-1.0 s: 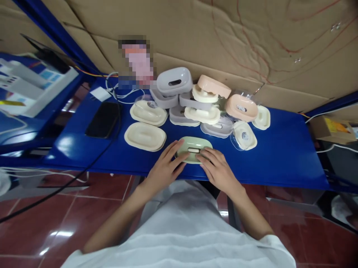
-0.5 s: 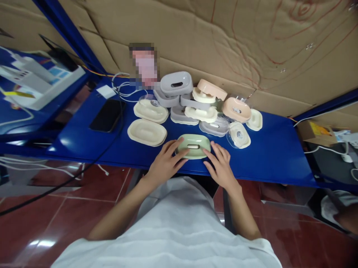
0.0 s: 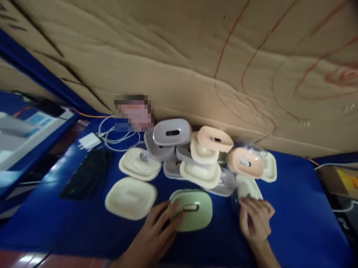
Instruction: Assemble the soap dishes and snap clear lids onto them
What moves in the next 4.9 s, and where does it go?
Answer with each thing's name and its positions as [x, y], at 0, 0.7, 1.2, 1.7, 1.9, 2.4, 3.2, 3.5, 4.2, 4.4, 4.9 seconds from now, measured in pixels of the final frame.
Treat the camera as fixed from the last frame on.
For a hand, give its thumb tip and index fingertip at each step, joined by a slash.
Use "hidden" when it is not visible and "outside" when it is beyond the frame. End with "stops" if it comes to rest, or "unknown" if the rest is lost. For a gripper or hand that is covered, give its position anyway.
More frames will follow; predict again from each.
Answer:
green soap dish: [191, 209] [186, 207] [188, 211] [184, 229] [185, 241] [186, 245] [185, 252] [184, 266] outside outside [296, 220]
clear lid with sticker: [244, 199] [241, 204] [239, 211] [226, 207] [222, 218] [228, 214] [191, 224] [188, 238] [185, 252] [188, 255] [301, 213]
cream soap dish base: [131, 198] [131, 198] [131, 198] [131, 198] [131, 198] [131, 198] [131, 198] [131, 198] [131, 198] [131, 198] [147, 192]
left hand: [172, 219]/[184, 210] [169, 221]/[175, 215] [180, 219]/[180, 209] [175, 225]/[178, 217] [175, 228]/[179, 220] [176, 233]/[182, 204] [178, 237]/[183, 205] [179, 239]/[185, 207] [177, 237]/[185, 214] [179, 239]/[187, 214] [154, 210]/[157, 199]
right hand: [245, 200]/[241, 199] [237, 196]/[244, 189] [226, 218]/[235, 203] [222, 216]/[229, 201] [220, 217]/[221, 205] [231, 227]/[234, 215] [201, 242]/[197, 223] [204, 236]/[195, 228] [201, 237]/[195, 242] [200, 237]/[196, 227] [282, 212]/[312, 209]

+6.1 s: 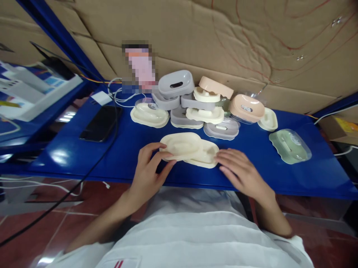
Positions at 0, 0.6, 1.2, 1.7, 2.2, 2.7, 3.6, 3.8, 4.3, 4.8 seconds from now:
cream soap dish base: [181, 146] [173, 140] [173, 141] [207, 174] hidden hidden hidden hidden hidden hidden
cream soap dish base: [204, 154] [182, 144] stops
gray soap dish: [222, 128] [222, 135] [222, 134] [227, 156] [202, 166] [199, 168] stops
clear lid with sticker: hidden hidden [226, 124] [226, 124] [226, 124] [224, 125] [230, 126] [207, 165] [199, 167] [199, 167]
left hand: [171, 160]/[171, 157] [163, 154]/[162, 149] [162, 154]/[162, 149] [197, 188]/[199, 185] [188, 184]/[194, 175] [187, 181]/[192, 176] [186, 181]/[192, 171] [188, 184]/[190, 155] [188, 185]/[194, 159] [189, 184]/[196, 159]
right hand: [222, 169]/[211, 158] [227, 144]/[225, 141] [227, 143]/[226, 137] [237, 175]/[234, 164] [206, 191]/[200, 181] [236, 132]/[225, 124] [240, 142]/[241, 124] [222, 185]/[223, 161] [208, 189]/[207, 170] [209, 188]/[211, 168]

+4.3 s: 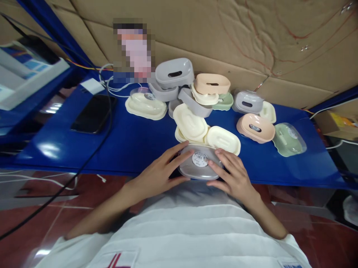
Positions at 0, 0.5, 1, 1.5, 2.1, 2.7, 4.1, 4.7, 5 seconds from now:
cream soap dish base: [181, 137] [181, 137] [181, 137] [192, 148] [166, 138] [156, 136] [153, 137] stops
gray soap dish: [200, 163] [200, 162] [223, 162] [309, 140] [314, 140] stops
cream soap dish base: [223, 140] [223, 140] [223, 140] [223, 140] [213, 145] [214, 145] hidden hidden hidden
clear lid with sticker: [200, 159] [201, 159] [227, 159] [312, 136] [318, 136] stops
gray soap dish: [194, 103] [194, 103] [194, 103] [194, 103] [194, 103] [207, 105] [200, 149] stops
clear lid with sticker: hidden hidden hidden hidden hidden hidden [216, 100] [223, 94] [219, 135]
left hand: [188, 178]/[195, 151] [188, 177]/[196, 152] [187, 176]/[193, 149] [184, 161]/[188, 151] [165, 152]/[167, 149] [180, 158]/[183, 139] [182, 166]/[190, 160] [182, 167]/[190, 159] [183, 168]/[186, 159]
right hand: [207, 182]/[207, 162] [208, 181]/[212, 160] [227, 177]/[240, 164] [300, 139]/[317, 138] [219, 150]/[210, 142] [217, 117]/[215, 109] [215, 105]/[213, 94] [224, 98]/[222, 88] [230, 147]/[229, 133]

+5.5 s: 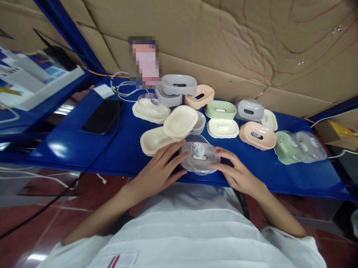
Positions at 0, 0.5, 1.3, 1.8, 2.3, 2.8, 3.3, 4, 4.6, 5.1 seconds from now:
cream soap dish base: [157, 141] [157, 141] [159, 140] [177, 146] [187, 152] [188, 154] [185, 152] [189, 156] hidden hidden
gray soap dish: [199, 158] [198, 157] [228, 143] [289, 117] [287, 120] stops
clear lid with sticker: [198, 150] [199, 153] [231, 140] [290, 114] stops
gray soap dish: [200, 122] [200, 122] [200, 122] [200, 122] [200, 122] [205, 133] [198, 127] [204, 143] [190, 154] [199, 147]
left hand: [184, 169]/[191, 153] [181, 167]/[195, 159] [179, 161]/[184, 150] [182, 168]/[189, 162] [181, 168]/[190, 160] [182, 166]/[188, 151] [181, 165]/[186, 150] [180, 165]/[184, 149] [181, 166]/[184, 149] [181, 161]/[184, 142]
right hand: [224, 170]/[210, 168] [210, 173]/[209, 154] [233, 163]/[242, 142] [285, 123]/[302, 115] [220, 136]/[210, 125] [203, 146]/[204, 135] [202, 144]/[198, 134] [216, 154]/[209, 142] [199, 173]/[194, 164] [223, 133]/[214, 124]

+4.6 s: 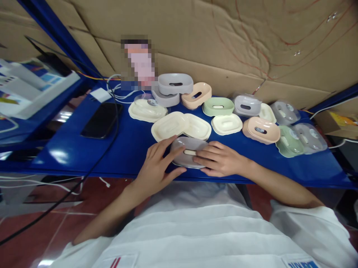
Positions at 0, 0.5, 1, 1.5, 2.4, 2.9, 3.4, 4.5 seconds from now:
cream soap dish base: [167, 127] [167, 127] [167, 127] [167, 127] [167, 127] [167, 127] [167, 127] [198, 133]
gray soap dish: [190, 153] [199, 145] [198, 149] [197, 149] [191, 150] [191, 151] [192, 152] [157, 150]
clear lid with sticker: hidden [249, 100] [250, 100] [207, 133] [193, 146] [193, 147] [193, 147] [156, 146]
left hand: [182, 165]/[184, 148] [182, 160]/[184, 141] [182, 165]/[188, 156] [183, 165]/[187, 156] [182, 165]/[183, 146] [183, 166]/[182, 145] [183, 167]/[181, 145] [151, 167]/[139, 147]
right hand: [201, 171]/[195, 162] [222, 130]/[213, 122] [245, 101]/[247, 93] [220, 138]/[214, 136] [201, 167]/[191, 157] [201, 165]/[188, 158] [200, 167]/[187, 158] [200, 148]/[198, 141]

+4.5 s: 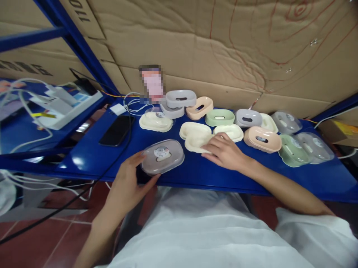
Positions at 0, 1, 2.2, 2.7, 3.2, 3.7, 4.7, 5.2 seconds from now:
cream soap dish base: [200, 141] [204, 158] [199, 158] [199, 158] [200, 160] [200, 161] [198, 162] [194, 169]
gray soap dish: [162, 157] [160, 145] stops
clear lid with sticker: [162, 153] [160, 140] stops
clear lid with sticker: [157, 116] [157, 112] [205, 152] [202, 154] [224, 131] [226, 129] stops
gray soap dish: [248, 118] [248, 118] [248, 118] [248, 118] [248, 118] [243, 118] [207, 144] [195, 155]
left hand: [156, 173]/[147, 154] [191, 179]/[198, 168] [188, 176]/[189, 163] [187, 177]/[193, 161] [187, 179]/[194, 170] [188, 179]/[194, 171] [185, 176]/[192, 163] [184, 173]/[190, 166]
right hand: [202, 155]/[201, 149] [164, 118]/[162, 120] [201, 168]/[195, 147] [205, 169]/[200, 153] [218, 140]/[215, 129] [249, 123]/[243, 112] [213, 158]/[204, 152] [205, 174]/[195, 162]

